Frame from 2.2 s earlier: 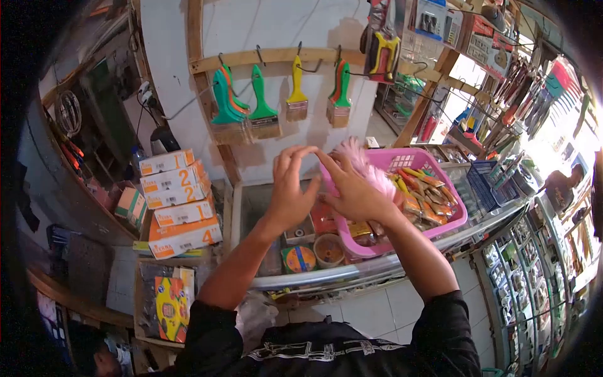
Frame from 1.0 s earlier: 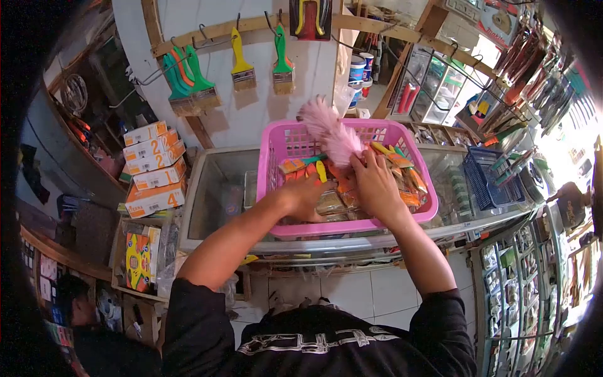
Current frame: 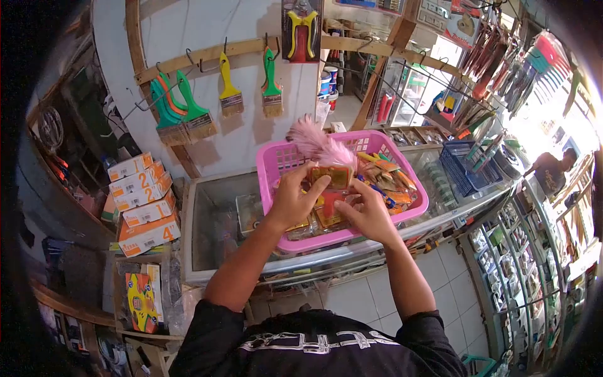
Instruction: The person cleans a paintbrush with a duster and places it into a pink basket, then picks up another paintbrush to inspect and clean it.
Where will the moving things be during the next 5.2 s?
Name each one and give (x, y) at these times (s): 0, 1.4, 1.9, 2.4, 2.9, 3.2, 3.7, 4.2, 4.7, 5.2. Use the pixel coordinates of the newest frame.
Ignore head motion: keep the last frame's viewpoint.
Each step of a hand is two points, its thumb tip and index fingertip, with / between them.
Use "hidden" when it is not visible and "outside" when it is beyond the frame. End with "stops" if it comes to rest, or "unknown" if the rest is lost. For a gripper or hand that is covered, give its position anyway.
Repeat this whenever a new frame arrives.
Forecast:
wide paintbrush with orange handle: (331, 190) (282, 199) (251, 209) (254, 203) (242, 201) (229, 199) (223, 192) (219, 191) stops
left hand: (327, 179)/(323, 172) (274, 177)/(266, 157) (233, 184)/(229, 176) (225, 187)/(223, 179) (206, 168)/(203, 168) (211, 176)/(206, 171) (198, 172)/(192, 165) (201, 185)/(198, 181) (201, 189)/(198, 186) (207, 177)/(215, 178)
right hand: (339, 201)/(341, 186) (288, 200)/(289, 176) (253, 201)/(252, 178) (256, 195)/(247, 174) (240, 196)/(235, 179) (229, 192)/(227, 178) (222, 186)/(221, 170) (217, 186)/(213, 156) (220, 185)/(219, 172) (219, 190)/(223, 180)

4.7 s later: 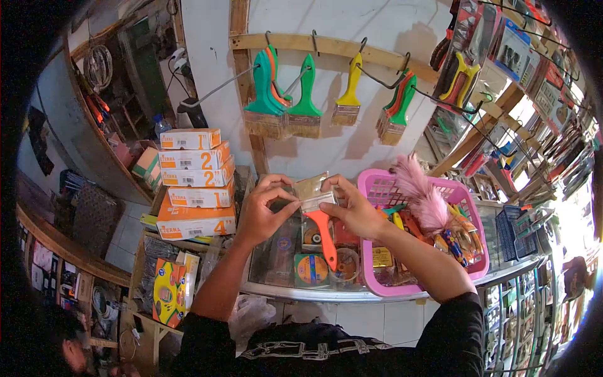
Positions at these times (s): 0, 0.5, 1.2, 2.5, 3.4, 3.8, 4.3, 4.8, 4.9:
pink feather duster: (425, 200) (425, 200) (425, 200) (423, 188) (276, 217) (244, 200) (243, 220) (242, 222) (249, 251)
wide paintbrush with orange handle: (318, 213) (317, 216) (339, 229) (414, 241) (268, 260) (230, 244) (234, 266) (245, 273) (235, 236)
left hand: (295, 204)/(292, 200) (307, 192)/(312, 194) (337, 214)/(332, 202) (419, 226)/(418, 216) (248, 220)/(267, 218) (217, 231)/(225, 226) (222, 250)/(227, 235) (236, 262)/(237, 252) (236, 264)/(236, 254)
right hand: (323, 207)/(323, 191) (321, 214)/(329, 204) (349, 237)/(353, 223) (455, 249)/(458, 231) (347, 249)/(347, 234) (295, 241)/(295, 227) (302, 249)/(296, 231) (315, 250)/(309, 232) (322, 251)/(315, 231)

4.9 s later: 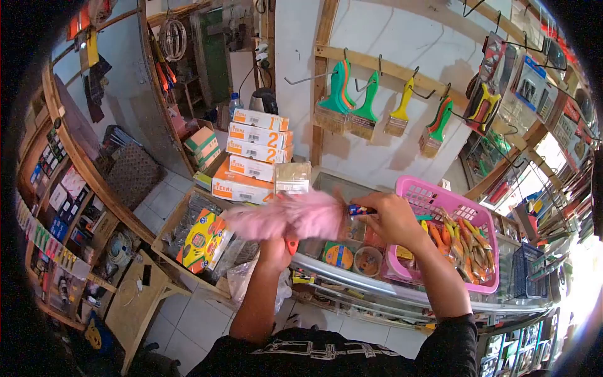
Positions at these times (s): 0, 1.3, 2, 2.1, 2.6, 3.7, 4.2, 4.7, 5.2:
pink feather duster: (294, 217) (323, 201) (318, 216) (315, 211) (323, 195) (330, 182) (347, 162) (337, 166) (323, 195)
wide paintbrush with orange handle: (293, 190) (306, 227) (300, 235) (299, 235) (307, 221) (298, 199) (313, 196) (309, 197) (309, 211)
left hand: (287, 213)/(289, 206) (303, 226)/(304, 211) (293, 219)/(299, 214) (290, 216)/(299, 214) (298, 214)/(304, 210) (306, 215)/(295, 204) (316, 224)/(305, 206) (314, 220)/(302, 203) (312, 217)/(310, 214)
right hand: (360, 217)/(359, 201) (382, 223)/(381, 210) (381, 229)/(380, 215) (381, 229)/(379, 215) (383, 224)/(383, 210) (382, 225)/(383, 210) (385, 218)/(385, 205) (381, 218)/(381, 204) (379, 229)/(381, 215)

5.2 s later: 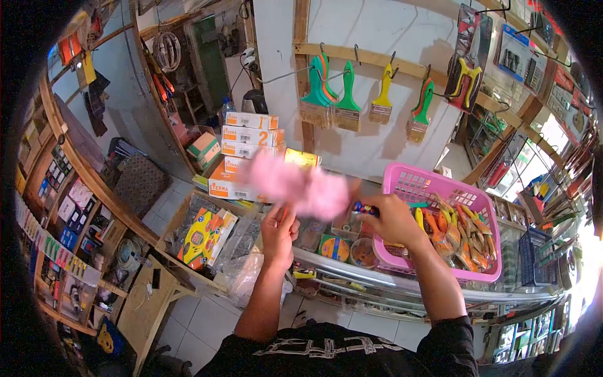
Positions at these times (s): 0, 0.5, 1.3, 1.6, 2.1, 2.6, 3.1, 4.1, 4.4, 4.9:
pink feather duster: (303, 186) (308, 182) (331, 155) (335, 142) (291, 164) (324, 178) (264, 215) (280, 177) (265, 205) (290, 189)
wide paintbrush with orange handle: (290, 202) (295, 200) (298, 186) (310, 199) (286, 227) (290, 229) (260, 184) (266, 228) (269, 235) (266, 223)
left hand: (292, 207)/(292, 205) (298, 206)/(297, 196) (297, 208)/(293, 193) (301, 221)/(292, 204) (265, 221)/(252, 209) (284, 220)/(281, 202) (274, 233)/(264, 212) (252, 236)/(265, 220) (247, 237)/(261, 222) (264, 235)/(260, 213)
right hand: (362, 216)/(364, 202) (366, 210)/(367, 196) (376, 198)/(378, 190) (378, 194)/(381, 182) (328, 237)/(335, 212) (306, 253)/(307, 245) (318, 252)/(319, 245) (311, 243)/(312, 237) (313, 242)/(315, 240) (325, 246)/(328, 242)

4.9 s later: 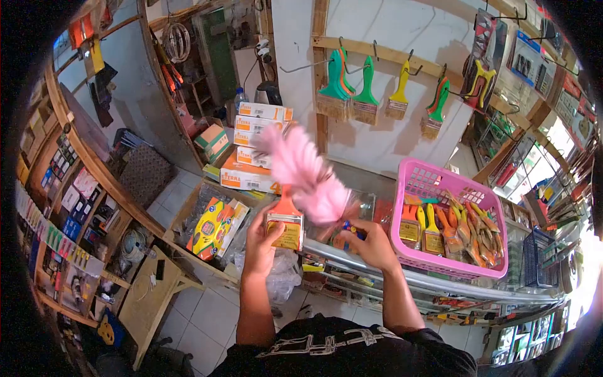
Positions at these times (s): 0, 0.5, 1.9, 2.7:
pink feather duster: (309, 179) (283, 194) (329, 147) (321, 152)
wide paintbrush with orange handle: (285, 212) (267, 212) (291, 210) (318, 215)
left hand: (283, 224)/(279, 202) (269, 217)/(263, 203) (289, 229)/(283, 212) (298, 230)/(296, 216)
right hand: (342, 237)/(344, 233) (331, 244)/(332, 233) (325, 212)/(322, 213) (318, 220)/(319, 219)

